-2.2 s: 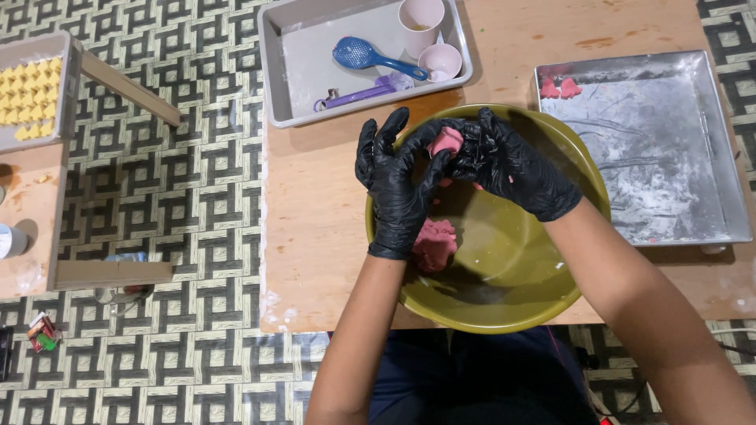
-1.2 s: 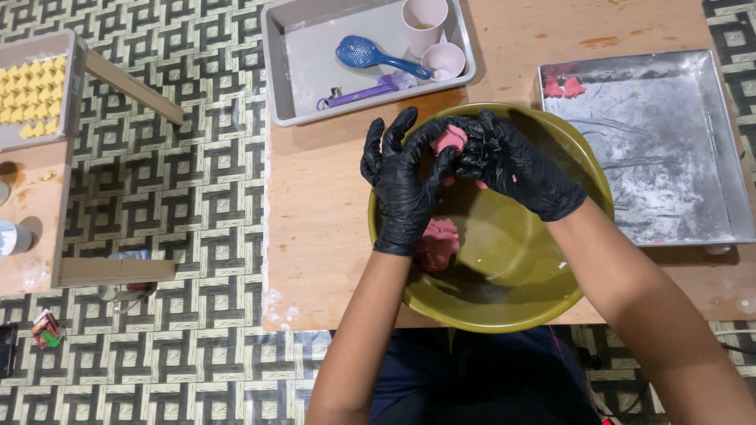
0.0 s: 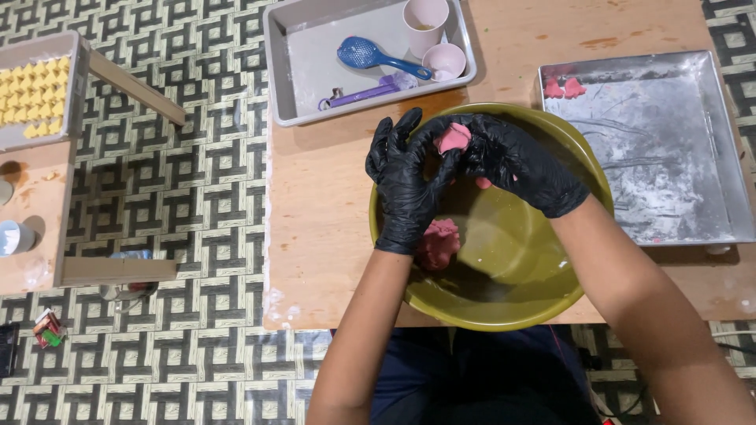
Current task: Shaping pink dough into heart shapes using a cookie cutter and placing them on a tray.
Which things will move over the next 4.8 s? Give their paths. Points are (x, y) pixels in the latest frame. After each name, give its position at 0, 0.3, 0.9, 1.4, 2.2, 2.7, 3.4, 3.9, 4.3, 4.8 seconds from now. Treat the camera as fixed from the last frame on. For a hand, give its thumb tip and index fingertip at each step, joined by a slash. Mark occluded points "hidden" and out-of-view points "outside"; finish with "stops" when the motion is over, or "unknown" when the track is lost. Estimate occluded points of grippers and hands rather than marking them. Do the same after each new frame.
left hand: (456, 152)/(443, 122) (459, 153)/(446, 124) (456, 159)/(444, 130) (458, 160)/(445, 130) (460, 169)/(447, 133) (456, 159)/(442, 127) stops
right hand: (449, 156)/(444, 134) (449, 153)/(445, 141) (445, 136)/(440, 139) (446, 137)/(442, 139) (458, 138)/(456, 145) (452, 132)/(448, 140) (460, 131)/(453, 137) (470, 128)/(457, 135) (459, 131)/(448, 138) (460, 129)/(450, 137)

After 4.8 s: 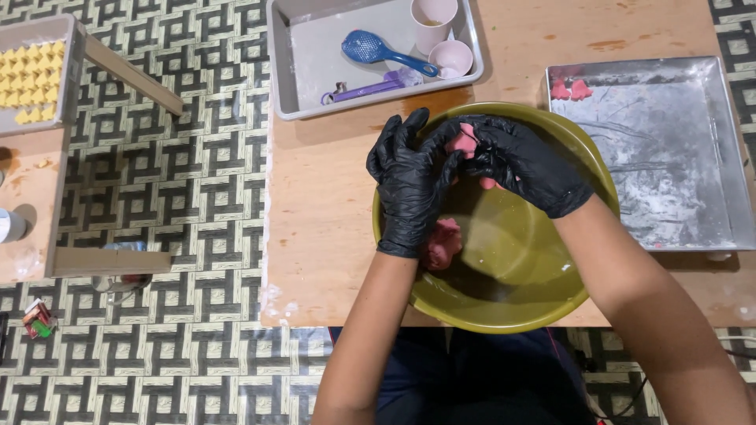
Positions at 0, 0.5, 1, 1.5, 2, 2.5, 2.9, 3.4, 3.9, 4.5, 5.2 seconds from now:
metal cookie cutter: (461, 142) (456, 141) (452, 145) (448, 144) (447, 142) (444, 140) (443, 139) (443, 138) (443, 139) (459, 143) (461, 151)
pink dough cookie piece: (463, 141) (458, 139) (453, 144) (448, 142) (447, 142) (444, 139) (443, 138) (443, 137) (443, 137) (461, 142) (465, 148)
pink dough trimmings: hidden hidden (462, 131) (465, 127) (466, 132) (452, 178) (442, 209) (442, 209) (442, 209) hidden hidden
left hand: (461, 154)/(455, 126) (459, 153)/(449, 122) (460, 154)/(442, 124) (460, 153)/(437, 128) (457, 153)/(436, 132) (457, 149)/(432, 124) (456, 148)/(430, 124) (456, 147)/(431, 124) (454, 147)/(432, 125) (463, 158)/(445, 127) (466, 166)/(453, 134)
right hand: (470, 127)/(458, 136) (454, 145)/(448, 136) (455, 149)/(446, 133) (467, 136)/(451, 127) (471, 133)/(456, 130) (449, 186)/(433, 162) (444, 188)/(434, 178) (444, 187)/(436, 175) (461, 155)/(450, 145) (460, 131)/(453, 126) (445, 147)/(445, 142)

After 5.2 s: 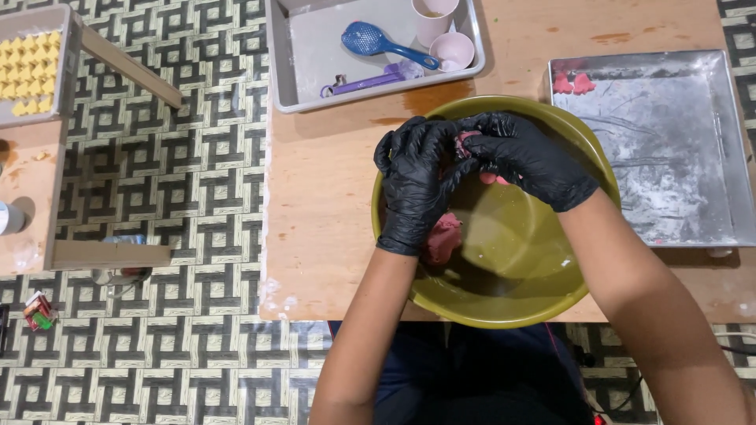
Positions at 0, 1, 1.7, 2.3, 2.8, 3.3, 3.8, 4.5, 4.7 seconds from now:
pink dough cookie piece: (467, 142) (463, 148) (462, 145) (465, 140) (459, 143) (455, 146) stops
right hand: (447, 140)/(446, 135) (447, 144)/(443, 138) (449, 137)/(447, 136) (463, 134)/(462, 138) (451, 134)/(449, 135) (461, 141)/(453, 135) (461, 143)/(451, 135) (455, 136)/(443, 132) (472, 137)/(462, 132)

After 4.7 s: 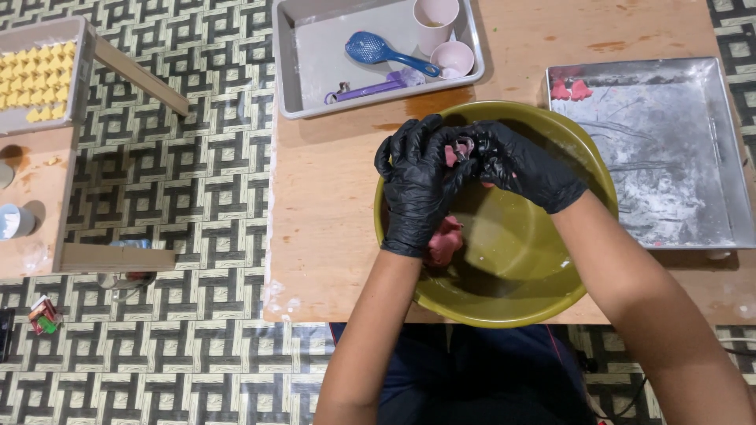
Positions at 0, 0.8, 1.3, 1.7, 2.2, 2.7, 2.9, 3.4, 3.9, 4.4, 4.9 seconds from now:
metal cookie cutter: (459, 150) (442, 137) (463, 137) (468, 139) (466, 139) (465, 141) (464, 139) (462, 139) (461, 136) (424, 137) (418, 136)
pink dough cookie piece: (452, 153) (471, 141) (575, 76) (607, 91) (609, 99) (606, 96) stops
left hand: (466, 160)/(454, 132) (455, 144)/(428, 121) (467, 148)/(448, 123) (472, 150)/(453, 123) (470, 151)/(452, 125) (470, 151)/(450, 127) (468, 150)/(450, 125) (468, 150)/(449, 125) (465, 146)/(446, 122) (437, 142)/(411, 128) (430, 142)/(406, 128)
right hand: (472, 142)/(463, 137) (470, 136)/(464, 126) (587, 79)/(583, 58) (611, 92)/(614, 81) (612, 94)/(602, 88) (613, 91)/(605, 81) (608, 89)/(606, 81) (605, 87)/(607, 75) (676, 33)/(681, 22) (477, 159)/(478, 159) (487, 178)/(496, 177)

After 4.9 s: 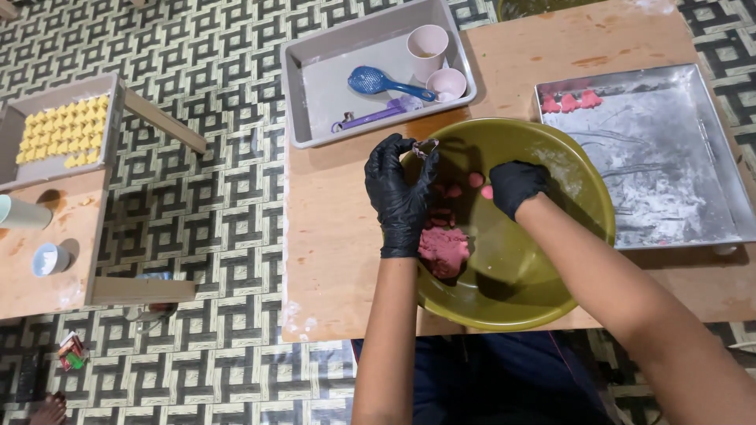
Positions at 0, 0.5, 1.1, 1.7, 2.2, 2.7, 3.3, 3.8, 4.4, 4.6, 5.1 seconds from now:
small pink dough ball: hidden hidden (470, 164) (479, 148) (485, 141) (482, 144) (490, 134) (492, 133) (483, 143) (481, 150) (478, 154)
right hand: (493, 189)/(502, 188) (460, 195)/(467, 187) (464, 175)/(470, 166) (471, 154)/(473, 147) (474, 146)/(475, 138) (475, 150)/(475, 138) (477, 145)/(481, 128) (478, 142)/(480, 129) (472, 149)/(471, 140) (470, 153)/(472, 149) (466, 157)/(472, 160)

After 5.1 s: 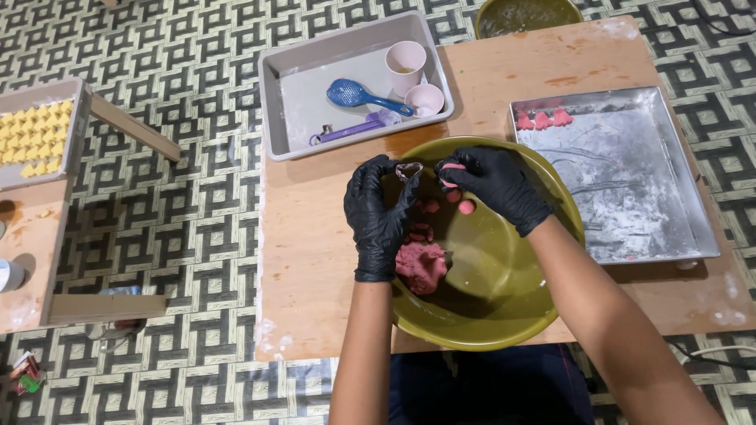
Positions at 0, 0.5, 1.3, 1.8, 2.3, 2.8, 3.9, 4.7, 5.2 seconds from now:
metal cookie cutter: (409, 171) (409, 171) (408, 171) (408, 172) (408, 171) (408, 171) (407, 171) (437, 179) (435, 180)
small pink dough ball: (452, 172) (458, 164) (465, 152) (470, 149) (466, 148) (469, 142) (480, 144) (438, 174) (437, 176)
left hand: (418, 178)/(396, 166) (419, 178)/(395, 167) (418, 177)/(395, 166) (418, 178)/(395, 166) (418, 177)/(395, 166) (417, 178)/(394, 166) (418, 177)/(394, 167) (446, 195)/(425, 162) (445, 194)/(427, 161)
right hand: (441, 175)/(446, 177) (452, 155)/(451, 160) (474, 130)/(462, 141) (465, 138)/(458, 137) (461, 145)/(452, 138) (463, 144)/(459, 132) (465, 144)/(465, 135) (452, 148)/(434, 172) (462, 146)/(439, 172)

